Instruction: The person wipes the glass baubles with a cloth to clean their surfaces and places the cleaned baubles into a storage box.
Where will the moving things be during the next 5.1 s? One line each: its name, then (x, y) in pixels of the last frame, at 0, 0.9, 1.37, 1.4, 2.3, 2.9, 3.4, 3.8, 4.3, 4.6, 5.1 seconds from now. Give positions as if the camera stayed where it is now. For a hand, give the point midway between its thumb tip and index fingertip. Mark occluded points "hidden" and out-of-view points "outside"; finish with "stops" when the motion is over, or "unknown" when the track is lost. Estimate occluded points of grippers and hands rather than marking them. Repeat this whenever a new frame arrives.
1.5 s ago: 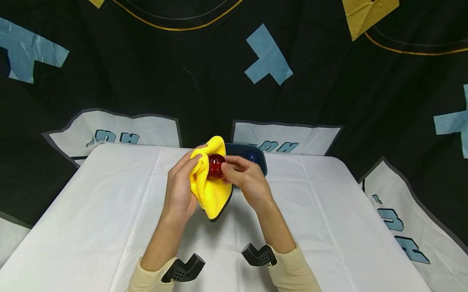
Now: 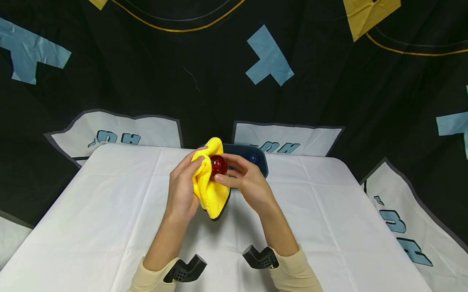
yellow cloth: (209, 183) (208, 178) (206, 177) (205, 177) (202, 175) (203, 175) (204, 175) (204, 176) (203, 176) (196, 179) (161, 178)
red glass ball: (218, 166) (230, 163) (244, 152) (245, 152) (246, 163) (245, 168) stops
left hand: (204, 152) (201, 151) (195, 149) (194, 149) (192, 148) (194, 149) (195, 149) (195, 149) (194, 149) (189, 152) (156, 150)
right hand: (219, 165) (236, 160) (248, 148) (249, 147) (245, 163) (243, 167) (244, 169) (243, 169) (245, 167) (248, 162) (255, 156)

